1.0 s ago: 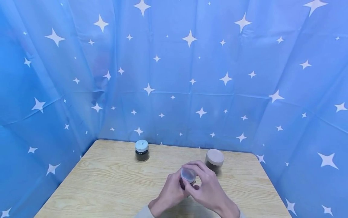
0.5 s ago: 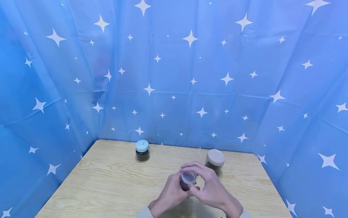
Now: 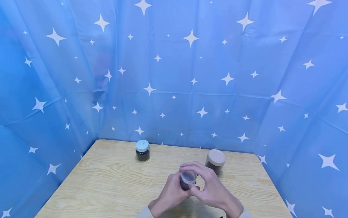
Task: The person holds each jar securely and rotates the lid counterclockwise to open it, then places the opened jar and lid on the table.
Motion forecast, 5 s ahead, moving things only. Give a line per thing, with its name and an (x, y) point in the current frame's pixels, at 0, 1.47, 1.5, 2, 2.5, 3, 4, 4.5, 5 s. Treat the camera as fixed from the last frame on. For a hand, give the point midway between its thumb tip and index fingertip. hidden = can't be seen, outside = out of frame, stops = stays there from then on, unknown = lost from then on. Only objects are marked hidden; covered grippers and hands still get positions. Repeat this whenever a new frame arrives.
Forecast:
slim clear jar with dark contents: (186, 183) (187, 182) (187, 182) (186, 183) (185, 182) (184, 180) (179, 172) (176, 167) (174, 163)
translucent round lid: (189, 176) (189, 175) (189, 175) (189, 175) (189, 174) (191, 171) (201, 171) stops
left hand: (201, 183) (199, 181) (199, 181) (200, 181) (199, 181) (197, 181) (192, 175) (189, 169) (187, 164)
right hand: (189, 178) (190, 174) (190, 174) (190, 174) (190, 174) (191, 171) (201, 171) (204, 169) (204, 169)

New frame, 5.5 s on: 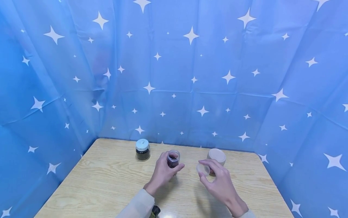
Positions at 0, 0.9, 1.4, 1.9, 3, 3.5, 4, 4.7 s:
translucent round lid: (203, 169) (197, 166) (195, 170) stops
left hand: (185, 161) (185, 160) (185, 159) (184, 158) (186, 160) (187, 162) (185, 163) (164, 156)
right hand: (204, 168) (197, 165) (196, 169) (195, 171) (196, 169) (198, 172) (200, 174) (203, 175)

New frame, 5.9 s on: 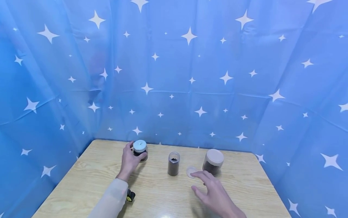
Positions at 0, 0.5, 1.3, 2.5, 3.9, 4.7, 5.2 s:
squat glass jar with dark contents: (140, 154) (140, 154) (141, 155) (152, 167) (176, 179) (179, 180) (181, 183)
light blue jar lid: (140, 145) (140, 146) (141, 148) (152, 158) (179, 170) (182, 171) (184, 174)
left hand: (142, 147) (144, 148) (146, 151) (160, 163) (187, 176) (190, 177) (192, 182)
right hand: (196, 181) (192, 186) (186, 190) (180, 184) (181, 171) (181, 171) (183, 174)

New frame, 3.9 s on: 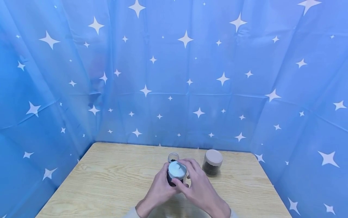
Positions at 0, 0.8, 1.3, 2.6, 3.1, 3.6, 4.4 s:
squat glass jar with dark contents: (175, 179) (178, 180) (180, 183) (181, 182) (181, 183) stops
light blue jar lid: (177, 170) (180, 171) (182, 173) (182, 173) (182, 173) (182, 174) (184, 176)
left hand: (186, 176) (189, 177) (191, 182) (191, 180) (190, 178) (192, 180) (192, 181)

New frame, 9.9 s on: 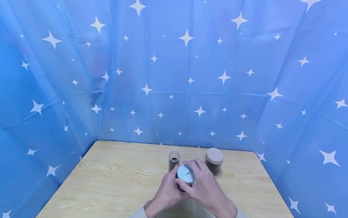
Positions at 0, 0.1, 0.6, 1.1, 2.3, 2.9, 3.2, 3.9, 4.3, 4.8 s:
right hand: (184, 173) (184, 173) (184, 173) (184, 175) (185, 179) (184, 174) (185, 176) (186, 179) (186, 181) (187, 183)

